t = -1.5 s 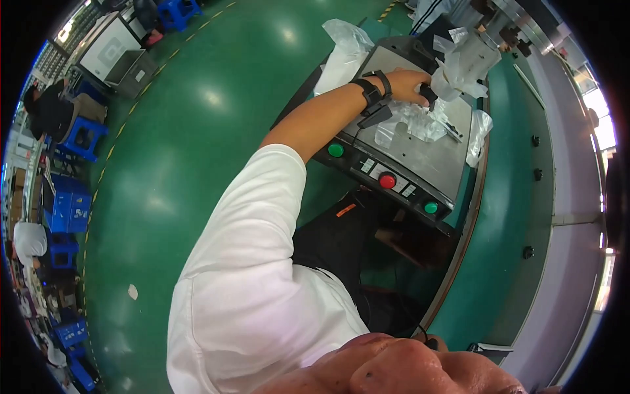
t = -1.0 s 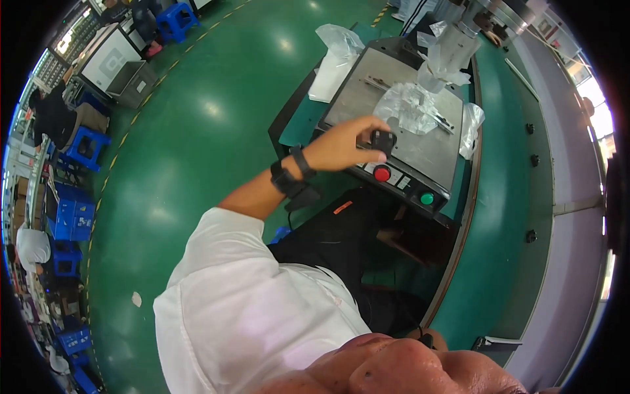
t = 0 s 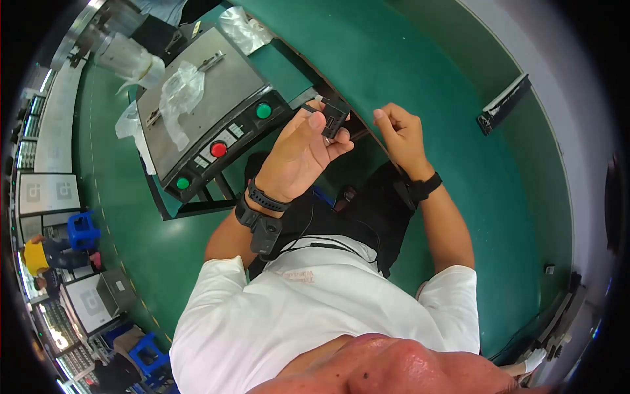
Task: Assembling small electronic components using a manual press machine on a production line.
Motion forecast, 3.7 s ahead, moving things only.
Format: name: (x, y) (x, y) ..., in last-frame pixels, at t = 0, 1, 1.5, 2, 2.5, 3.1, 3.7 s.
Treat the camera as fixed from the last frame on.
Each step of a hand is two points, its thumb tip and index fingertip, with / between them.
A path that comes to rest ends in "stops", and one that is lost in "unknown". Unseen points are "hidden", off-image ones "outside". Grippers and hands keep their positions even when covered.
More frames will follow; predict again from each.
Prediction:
black plug adapter: (333, 116) (489, 108) (479, 118) (480, 130) (449, 120) (326, 143) (314, 164)
left hand: (312, 109)/(334, 110) (491, 91)/(488, 100) (483, 99)/(473, 116) (485, 116)/(478, 121) (450, 82)/(456, 133) (294, 106)/(350, 142) (284, 130)/(344, 151)
right hand: (376, 111)/(379, 124) (367, 110)/(365, 104) (375, 99)/(373, 90) (385, 102)/(379, 97) (406, 121)/(397, 117) (370, 137)/(375, 128) (333, 184)/(340, 156)

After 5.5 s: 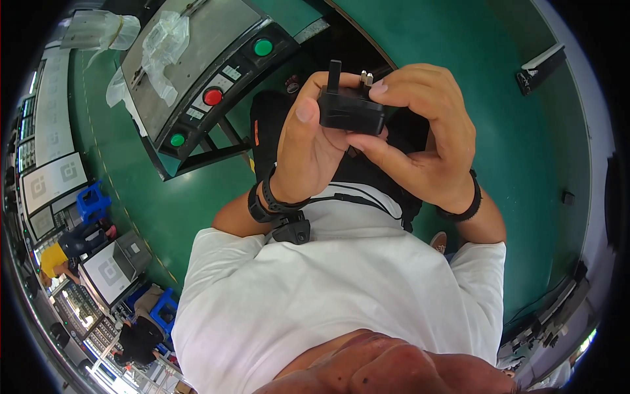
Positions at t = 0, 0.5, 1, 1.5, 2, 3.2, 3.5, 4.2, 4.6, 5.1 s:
black plug adapter: (351, 110) (347, 107) (346, 108) (347, 104) (347, 108) (358, 120) (372, 93) (362, 89) (383, 60) outside
left hand: (291, 95)/(358, 80) (287, 94)/(348, 74) (294, 102)/(347, 78) (297, 96)/(352, 78) (325, 94)/(380, 96) (347, 98)/(390, 96) (327, 82)/(364, 71) (319, 90)/(321, 66) (344, 60)/(343, 35) outside
right hand: (361, 135)/(381, 92) (361, 132)/(379, 91) (361, 132)/(376, 96) (360, 128)/(374, 89) (357, 134)/(367, 95) (362, 135)/(359, 100) (382, 110)/(392, 68) (381, 103)/(385, 65) (407, 79)/(413, 44) (559, 130)/(569, 142)

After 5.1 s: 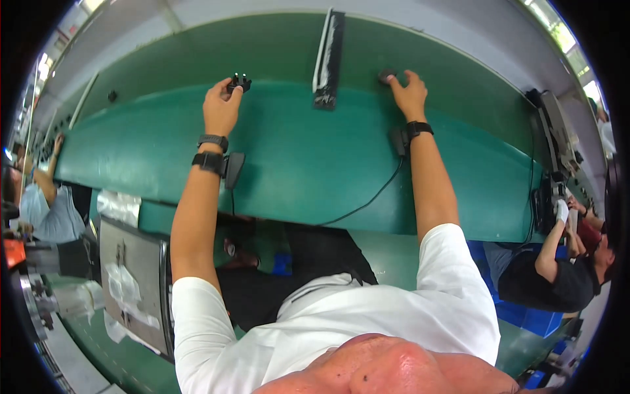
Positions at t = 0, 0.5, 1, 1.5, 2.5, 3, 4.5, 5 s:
black plug adapter: (239, 84) (267, 63) (136, 152) stops
black plug adapter: (386, 77) (372, 70) (228, 157) (146, 311) (112, 291) (112, 285) hidden hidden
left hand: (238, 87)/(228, 80) (270, 70)/(259, 61) (226, 153)/(233, 131) (148, 295)/(143, 270) (180, 329)/(184, 316) (184, 339)/(189, 326) (185, 345)/(172, 354) (186, 345)/(172, 354)
right hand: (389, 77)/(406, 69) (369, 80)/(378, 66) (254, 155)/(260, 126) (172, 296)/(132, 269) (121, 285)/(106, 275) (115, 284)/(108, 273) (185, 250)/(167, 225) (182, 254)/(167, 227)

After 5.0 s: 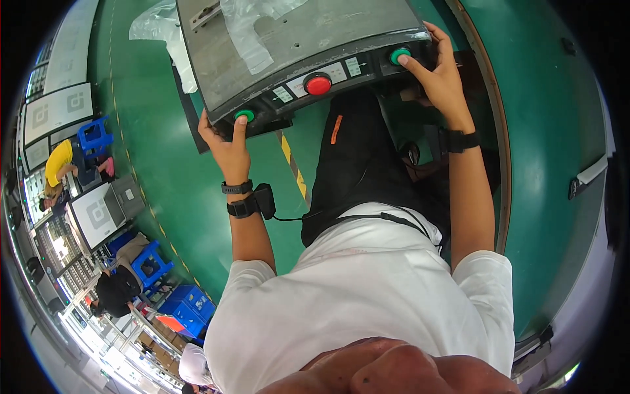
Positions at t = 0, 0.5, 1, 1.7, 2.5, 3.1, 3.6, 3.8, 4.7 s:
black plug adapter: hidden outside outside (230, 45) (420, 252) (440, 246) (453, 267) (499, 207) (571, 72)
left hand: (243, 117)/(207, 108) (220, 118)/(200, 105) outside (243, 64)/(229, 26) (369, 227)/(444, 126) (432, 203)/(436, 171) (448, 217)/(451, 185) (467, 182)/(468, 119) (527, 134)/(534, 117)
right hand: (402, 57)/(423, 22) (403, 63)/(420, 25) (409, 62)/(422, 27) (395, 94)/(405, 48) (419, 209)/(455, 202) (426, 200)/(449, 143) (430, 213)/(447, 133) (459, 181)/(483, 109) (562, 69)/(570, 75)

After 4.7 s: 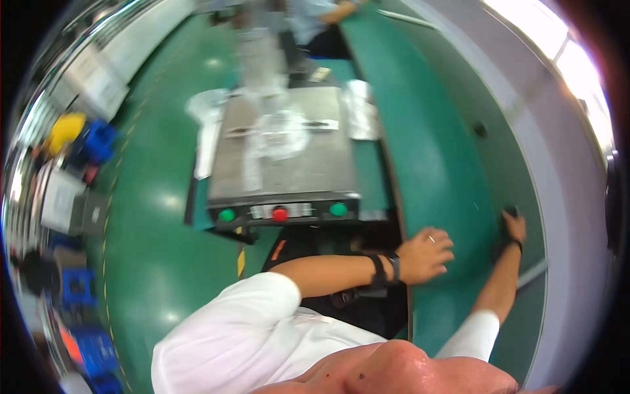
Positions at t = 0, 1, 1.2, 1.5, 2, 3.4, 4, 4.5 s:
black plug adapter: (511, 212) (533, 230) stops
left hand: (442, 271)/(450, 257) (447, 265)/(457, 254) (441, 265)/(451, 256) (440, 264)/(449, 255) (438, 264)/(448, 255) (436, 257)/(447, 250) (441, 248)/(448, 240) (443, 247)/(450, 233)
right hand: (504, 213)/(513, 216) (464, 275)/(462, 272) (454, 274)/(451, 273) (452, 272)/(448, 274) (448, 271)/(445, 274) (446, 269)/(444, 270) (446, 268)/(445, 268) (449, 220)/(452, 225)

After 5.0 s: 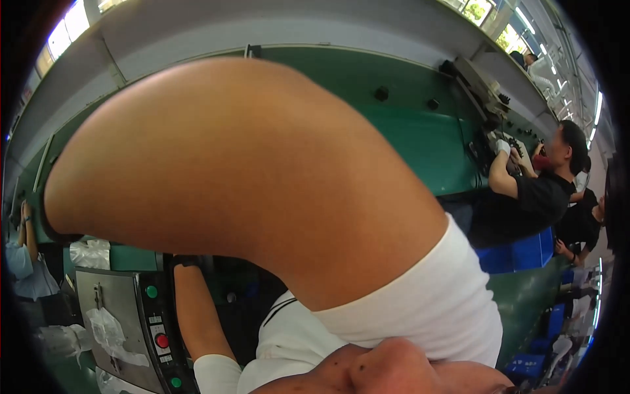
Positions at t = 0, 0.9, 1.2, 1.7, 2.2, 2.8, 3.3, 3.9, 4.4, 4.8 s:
black plug adapter: (381, 94) (381, 94) (381, 94) (385, 96) (268, 117) (200, 204) (207, 208) (180, 279) (154, 317) (100, 248)
right hand: (87, 198)/(86, 194) (279, 145)/(286, 146) (370, 81)/(374, 79) (395, 98)/(400, 93) (276, 143)/(284, 116) (178, 257)/(147, 223) (175, 263)/(158, 248) (183, 302)/(160, 291) (154, 332)/(134, 322) (96, 282)/(83, 268)

